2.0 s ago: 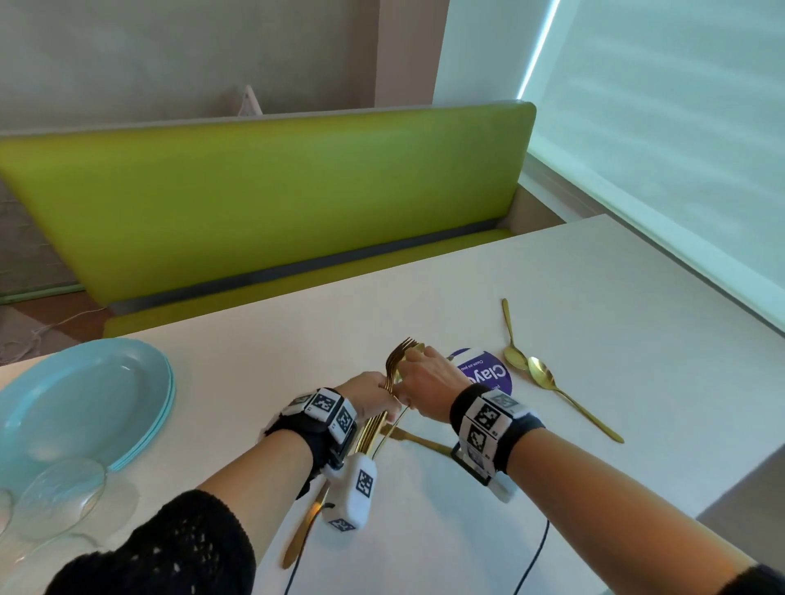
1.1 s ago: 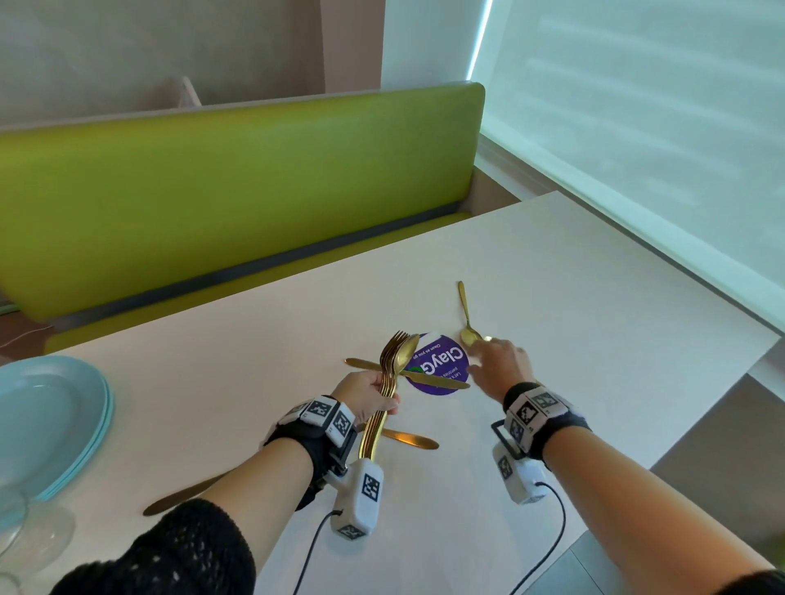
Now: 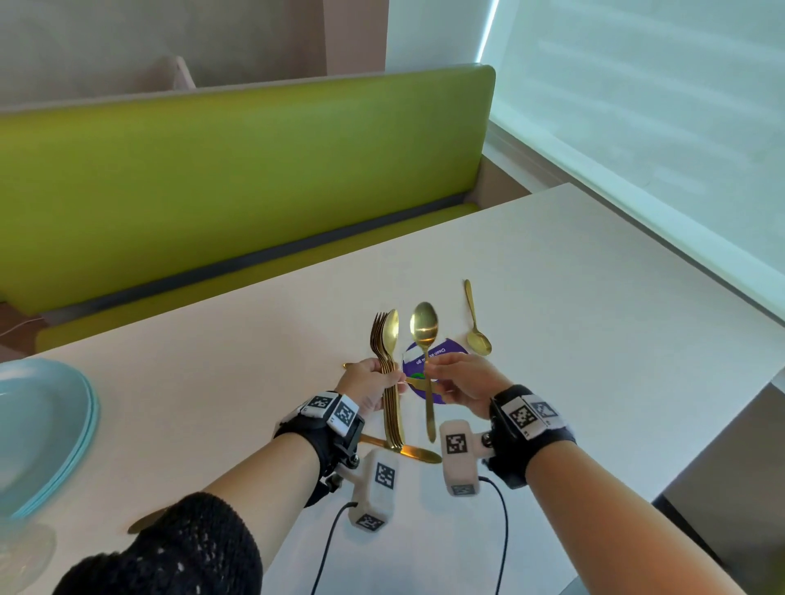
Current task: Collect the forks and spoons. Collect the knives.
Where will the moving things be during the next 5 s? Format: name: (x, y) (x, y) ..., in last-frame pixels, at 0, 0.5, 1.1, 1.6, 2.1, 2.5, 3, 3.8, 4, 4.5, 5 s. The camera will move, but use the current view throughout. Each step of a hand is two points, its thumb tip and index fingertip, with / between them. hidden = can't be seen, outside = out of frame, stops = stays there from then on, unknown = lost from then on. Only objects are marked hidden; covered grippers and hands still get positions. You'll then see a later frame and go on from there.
bunch of gold forks and spoons: (389, 372) (382, 376) (350, 372) (336, 370) (301, 364) (284, 505) outside outside outside outside outside
gold spoon: (427, 368) (385, 373) hidden hidden hidden hidden hidden hidden hidden hidden hidden
gold spoon: (473, 319) (473, 319) (468, 297) (467, 307) (384, 364) hidden hidden hidden hidden hidden hidden
left hand: (401, 374)/(401, 371) (389, 382)/(394, 371) (358, 381)/(363, 365) (345, 373)/(348, 364) (312, 368)/(310, 364) (282, 564)/(286, 541) outside outside outside outside outside
right hand: (425, 369)/(425, 370) (388, 374)/(388, 377) (456, 310)/(462, 321) (476, 319)/(477, 324) (391, 357)/(386, 359) (314, 543)/(309, 548) outside outside outside outside outside

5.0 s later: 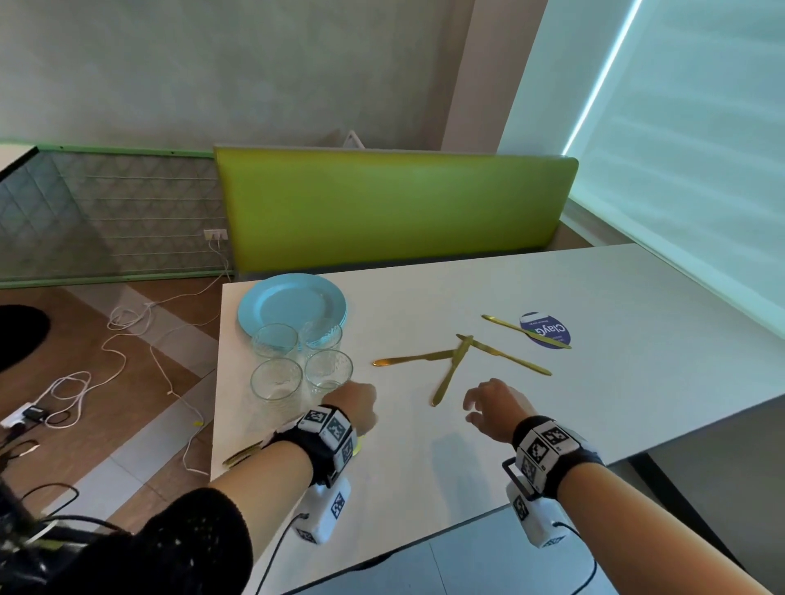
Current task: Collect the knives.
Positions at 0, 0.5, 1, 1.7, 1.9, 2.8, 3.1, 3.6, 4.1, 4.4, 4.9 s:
gold knife: (451, 371) (451, 371) (460, 355) (449, 342) (444, 331) hidden hidden hidden hidden hidden hidden
gold knife: (504, 355) (504, 355) (503, 355) (498, 357) (498, 357) (454, 339) hidden hidden hidden hidden hidden
gold knife: (526, 331) (526, 331) (526, 331) (526, 331) (526, 331) (526, 331) (526, 331) (525, 329) (511, 337) (489, 331) hidden
bunch of gold knives: hidden hidden hidden hidden hidden (455, 329) (450, 328) (439, 324) (435, 324) (429, 319) (446, 335)
left hand: (372, 408)/(368, 396) (441, 353)/(434, 353) (450, 367)/(444, 369) (451, 350)/(440, 358) (446, 328)/(443, 337) (454, 326)/(458, 331) (446, 328)/(453, 332) (432, 324)/(444, 329) (433, 329)/(441, 329) (433, 329)/(433, 325) (447, 352)/(446, 349)
right hand: (465, 408)/(461, 402) (509, 364)/(506, 363) (522, 355)/(520, 356) (516, 352)/(513, 354) (516, 350)/(512, 352) (459, 333)/(460, 337) (453, 331)/(455, 334) (522, 325)/(518, 327) (514, 332)/(510, 331) (484, 323)/(478, 326) (439, 333)/(437, 334)

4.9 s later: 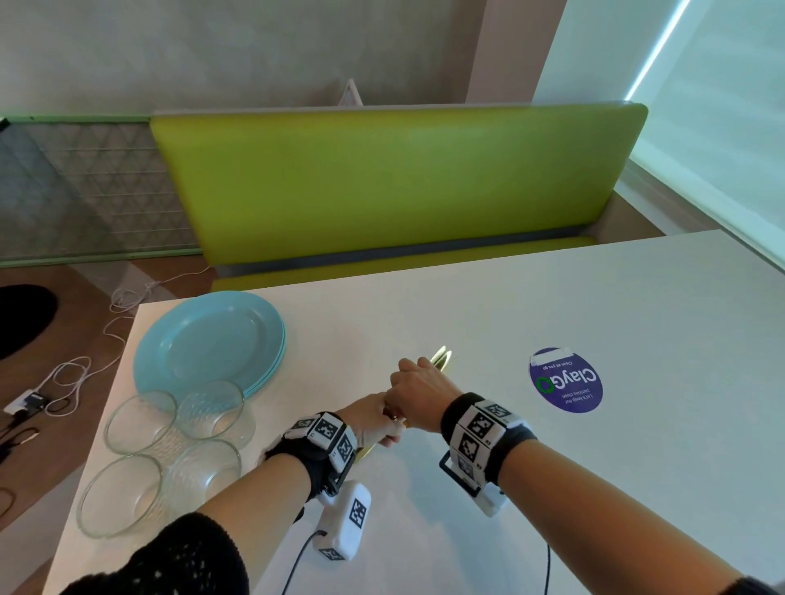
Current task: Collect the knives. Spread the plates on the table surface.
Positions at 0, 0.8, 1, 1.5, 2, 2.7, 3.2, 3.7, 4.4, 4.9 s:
gold knife: (369, 428) (374, 425) (364, 437) (341, 534) hidden hidden hidden hidden hidden hidden
bunch of gold knives: (405, 402) (313, 390) (311, 402) (298, 478) outside outside outside outside outside outside
left hand: (402, 431)/(403, 424) (312, 399)/(321, 397) (309, 410)/(317, 409) (286, 531)/(296, 492) outside outside outside outside (124, 458)/(160, 443) (111, 348)/(116, 350)
right hand: (393, 402)/(393, 398) (371, 416)/(367, 417) (370, 427)/(371, 419) (342, 513)/(343, 501) outside outside outside outside (284, 475)/(293, 471) (281, 361)/(292, 355)

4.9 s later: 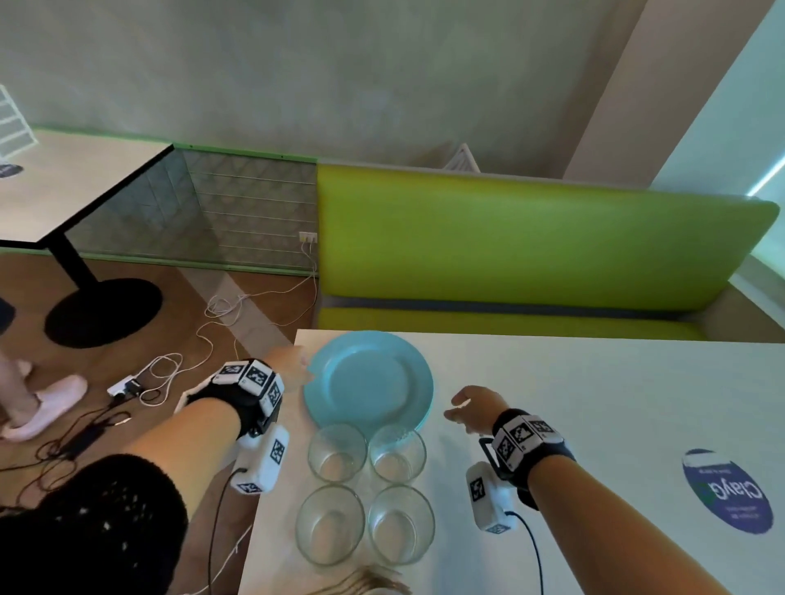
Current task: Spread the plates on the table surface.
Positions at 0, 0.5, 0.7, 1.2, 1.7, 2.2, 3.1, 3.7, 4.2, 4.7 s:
light blue plate: (368, 386) (369, 387) (369, 385) (401, 316) (536, 431) (669, 542) outside outside outside outside
light blue plate: hidden hidden hidden hidden (504, 519) (553, 524) (477, 434) (498, 456) (621, 526) outside
left hand: (309, 373)/(307, 375) (315, 396)/(306, 376) (315, 392)/(309, 375) (334, 312)/(337, 303) (429, 396)/(441, 433) (512, 478)/(522, 490) (418, 415)/(405, 417) (436, 431)/(429, 431) (547, 464)/(552, 477) (723, 471)/(696, 489)
right hand: (445, 412)/(452, 407) (415, 403)/(429, 384) (417, 400)/(430, 380) (461, 347)/(470, 327) (658, 524)/(647, 492) outside outside outside outside outside

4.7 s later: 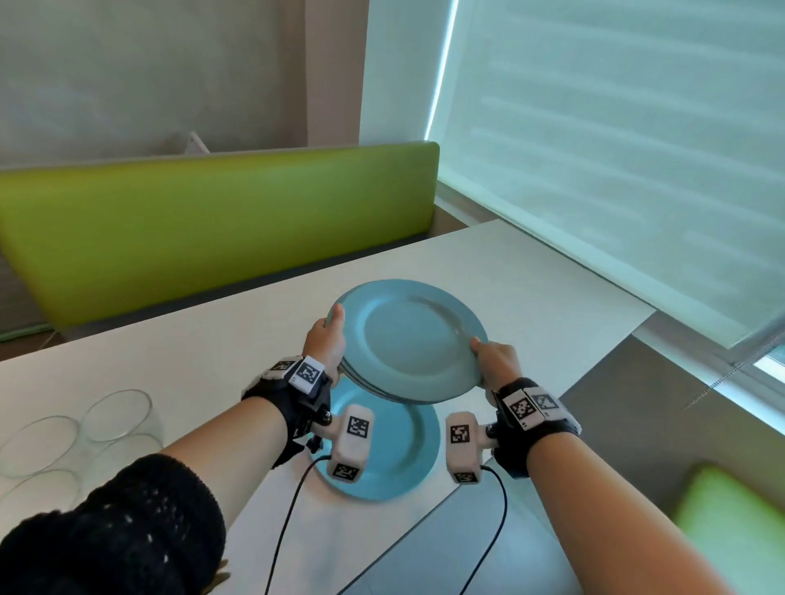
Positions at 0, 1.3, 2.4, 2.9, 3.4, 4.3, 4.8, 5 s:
light blue plate: (408, 340) (511, 352) stops
light blue plate: hidden (383, 306) (348, 305) (331, 307) (306, 318) (299, 321) stops
light blue plate: hidden hidden (299, 284) (196, 295) (200, 303) (288, 297) (401, 286) (434, 288)
left hand: (337, 300)/(346, 323) (342, 288)/(337, 302) (257, 277)/(268, 290) (135, 294)/(139, 306) (133, 303)/(143, 316) (225, 286)/(239, 295) (328, 280)/(327, 290) (332, 284)/(334, 291)
right hand: (468, 344)/(469, 354) (529, 368)/(533, 378) (406, 304)/(399, 306) (373, 310)/(370, 308) (337, 327)/(336, 329) (351, 296)/(345, 302) (441, 296)/(438, 297) (470, 304)/(459, 300)

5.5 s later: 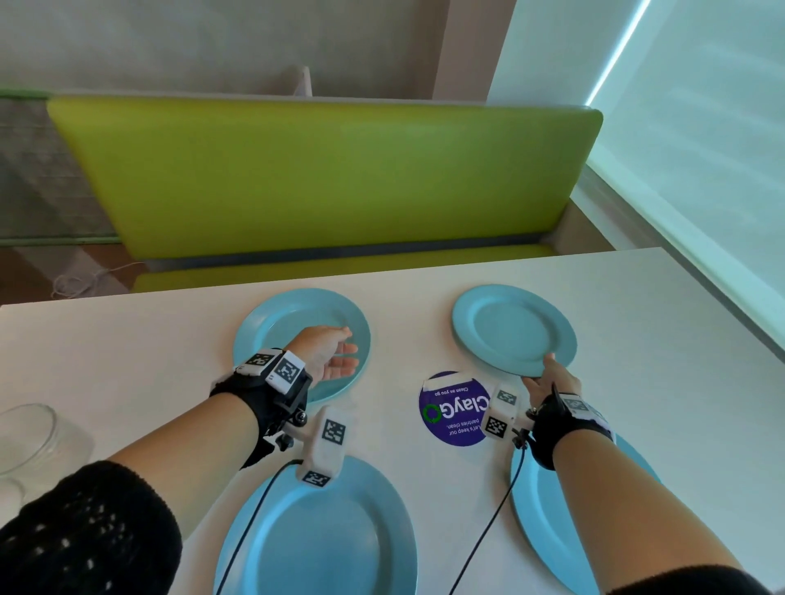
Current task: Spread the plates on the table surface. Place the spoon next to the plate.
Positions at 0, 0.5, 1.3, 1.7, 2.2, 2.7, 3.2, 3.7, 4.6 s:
light blue plate: (514, 329) (498, 326) (490, 321) stops
left hand: (349, 330)/(352, 334) (350, 334)/(350, 339) (321, 346)/(325, 349) (245, 453)/(252, 450) outside outside outside outside outside
right hand: (542, 353)/(534, 366) (499, 352)/(507, 369) (472, 377)/(479, 386) (385, 485)/(377, 496) outside outside outside outside outside

